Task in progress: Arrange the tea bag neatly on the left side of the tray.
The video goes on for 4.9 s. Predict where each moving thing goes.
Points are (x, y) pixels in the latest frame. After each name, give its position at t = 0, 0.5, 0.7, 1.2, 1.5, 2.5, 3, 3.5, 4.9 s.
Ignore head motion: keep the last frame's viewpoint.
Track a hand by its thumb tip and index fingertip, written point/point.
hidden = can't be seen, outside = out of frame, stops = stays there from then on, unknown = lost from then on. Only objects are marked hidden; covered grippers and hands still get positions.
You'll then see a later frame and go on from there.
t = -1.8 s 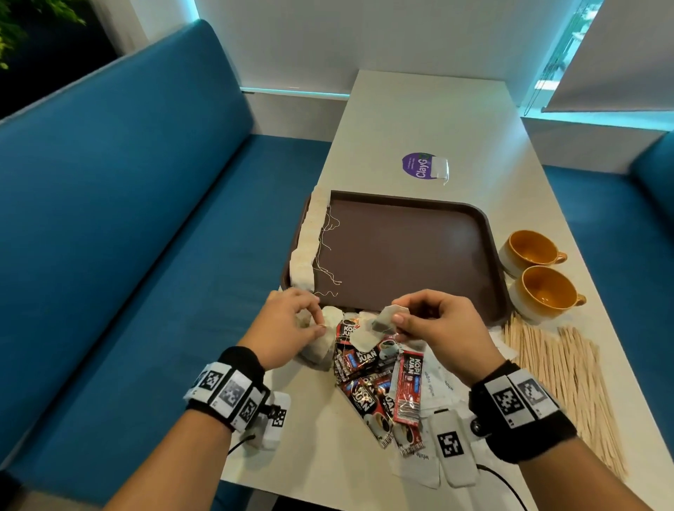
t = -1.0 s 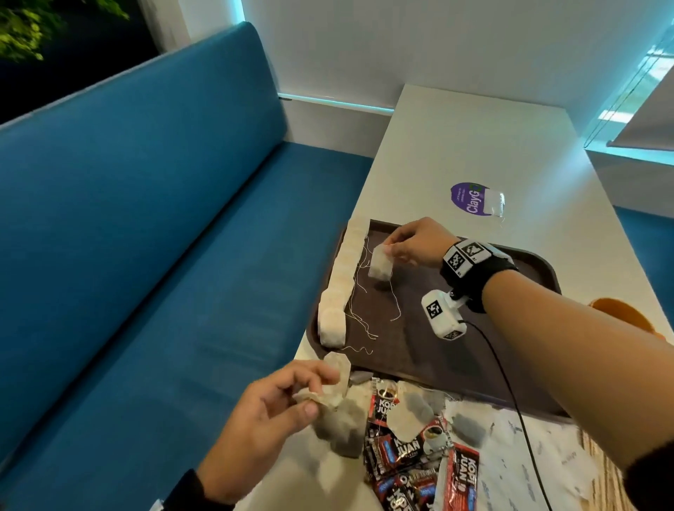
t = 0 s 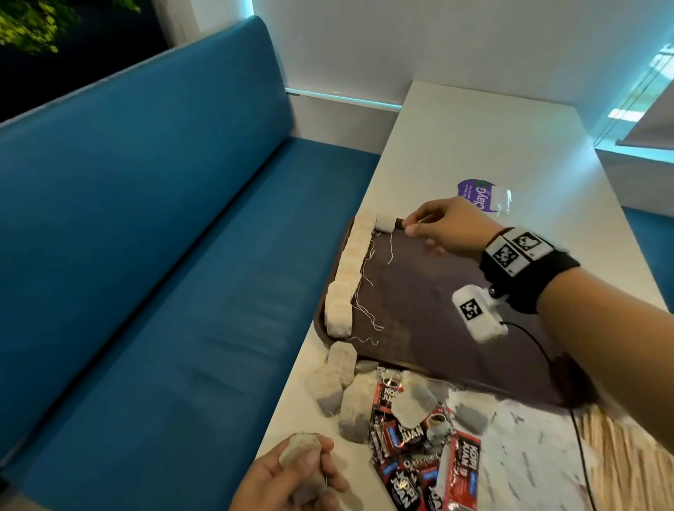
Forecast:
bunch of tea bags: (302, 461) (305, 460) (307, 459) (309, 455) (304, 493) (306, 455) (310, 465) (313, 465) (311, 489)
white tea bag: (357, 409) (357, 409) (357, 409) (357, 409) (357, 409) (355, 418) (352, 434) hidden hidden
left hand: (328, 484)/(339, 465) (321, 470)/(330, 440) (317, 463)/(325, 437) (297, 447)/(327, 427) (301, 435)/(345, 442) (324, 468)/(326, 422) (288, 434)/(338, 445) (327, 469)/(334, 444) (283, 429)/(340, 447)
right hand: (406, 229)/(406, 229) (407, 415)/(409, 378) (393, 440)/(400, 410) (419, 394)/(419, 400) (318, 471)/(319, 468) (365, 415)/(362, 402) (362, 442)/(360, 417) (323, 462)/(318, 447) (316, 470)/(325, 468)

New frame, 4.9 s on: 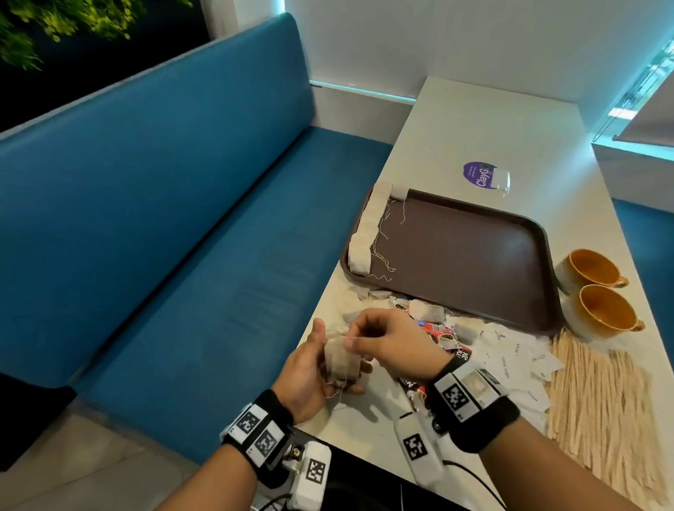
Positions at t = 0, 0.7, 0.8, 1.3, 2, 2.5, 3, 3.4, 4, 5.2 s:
bunch of tea bags: (341, 360) (330, 347) (330, 348) (333, 359) (333, 352) (331, 349) (330, 348) (332, 351) stops
white tea bag: hidden hidden (353, 305) (350, 329) hidden hidden hidden hidden hidden hidden
white tea bag: hidden hidden hidden hidden (374, 300) (359, 335) (360, 339) (371, 300) hidden hidden
left hand: (322, 320)/(361, 342) (347, 354)/(349, 335) (348, 355)/(349, 335) (322, 316)/(356, 331) (353, 350)/(356, 335) (349, 346)/(352, 331) (349, 344)/(349, 331) (354, 350)/(350, 331) (354, 343)/(357, 336) (310, 314)/(358, 333)
right hand: (347, 344)/(353, 345) (352, 309)/(344, 292) (350, 307)/(349, 299) (361, 320)/(368, 317) (371, 307)/(359, 288) (364, 327)/(361, 324) (356, 327)/(364, 324) (362, 304)/(376, 285) (344, 352)/(346, 319) (345, 334)/(355, 328)

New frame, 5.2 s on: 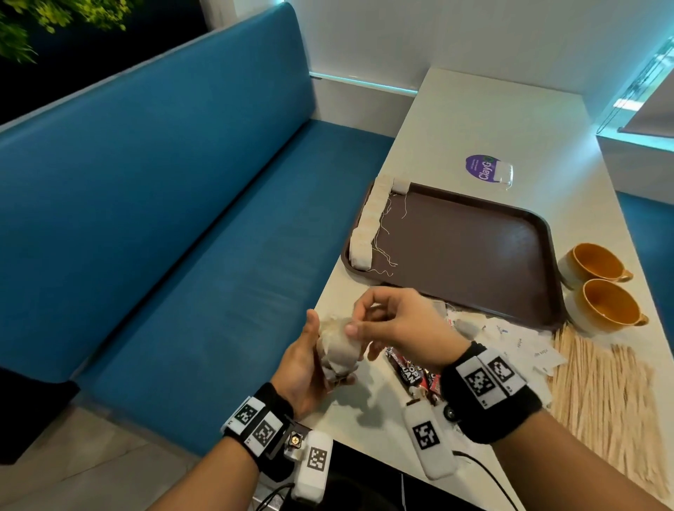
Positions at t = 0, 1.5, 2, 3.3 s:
white tea bag: hidden (371, 336) (387, 317) (382, 307)
left hand: (312, 310)/(360, 329) (353, 346)/(351, 319) (353, 344)/(351, 319) (359, 349)/(357, 323)
right hand: (347, 330)/(357, 324) (371, 334)/(373, 327) (396, 304)/(389, 302) (379, 308)/(392, 294)

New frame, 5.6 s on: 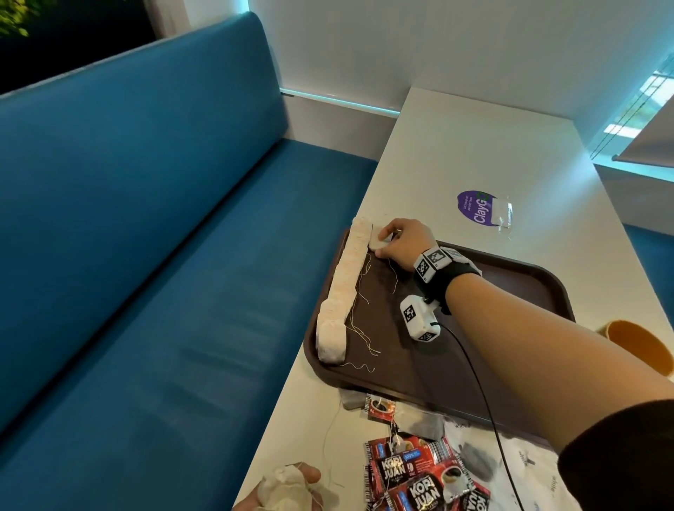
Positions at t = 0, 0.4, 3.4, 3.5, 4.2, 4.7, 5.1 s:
white tea bag: hidden hidden (379, 246) (379, 247) (379, 270) stops
white tea bag: hidden hidden hidden hidden hidden outside (378, 492)

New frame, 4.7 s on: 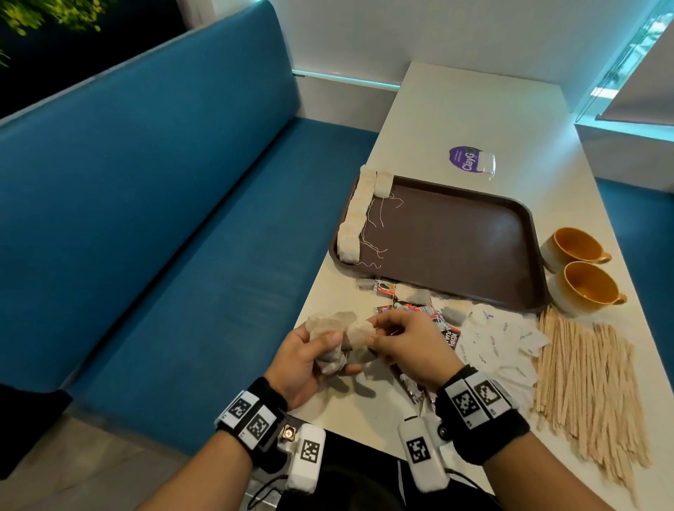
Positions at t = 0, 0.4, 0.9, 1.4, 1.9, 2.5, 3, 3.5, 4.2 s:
white tea bag: (360, 335) (383, 300) (398, 198) (383, 189) stops
white tea bag: hidden hidden hidden hidden hidden hidden hidden (354, 326) (407, 203)
left hand: (343, 335)/(349, 327) (344, 337)/(347, 328) (343, 337)/(348, 336) (351, 337)/(349, 329) (350, 340)/(348, 331) (331, 343)/(346, 330) (347, 346)/(348, 322) (338, 324)/(346, 319) (344, 331)/(346, 329)
right hand: (369, 341)/(367, 331) (388, 297)/(388, 303) (401, 198)/(404, 199) (384, 186)/(389, 185) (375, 196)/(381, 192) (368, 237)/(369, 235) (346, 323)/(358, 310) (361, 318)/(366, 319) (415, 199)/(414, 200)

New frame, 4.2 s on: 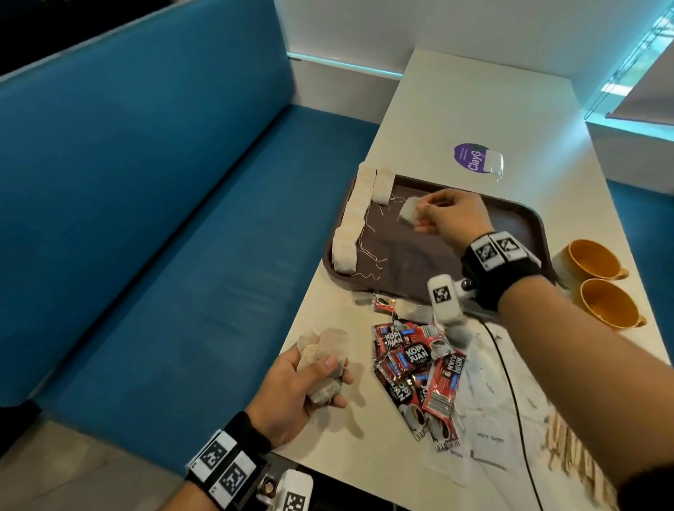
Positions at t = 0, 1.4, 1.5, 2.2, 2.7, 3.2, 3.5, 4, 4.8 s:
white tea bag: (411, 211) (379, 199) (379, 200) (380, 208) (380, 208) (380, 208) (380, 208) hidden hidden
white tea bag: hidden hidden hidden (361, 359) (361, 350) (437, 273) (372, 307) (379, 217) (376, 207)
left hand: (337, 359)/(340, 354) (335, 382)/(342, 349) (334, 377)/(340, 348) (341, 370)/(346, 356) (328, 366)/(341, 339) (331, 358)/(338, 343) (331, 357)/(340, 342) (336, 361)/(344, 346) (338, 362)/(344, 346)
right hand: (419, 206)/(419, 207) (384, 198)/(387, 194) (380, 204)/(384, 202) (352, 352)/(356, 342) (369, 352)/(366, 333) (448, 276)/(446, 267) (378, 299)/(374, 296) (383, 208)/(382, 208) (369, 207)/(377, 198)

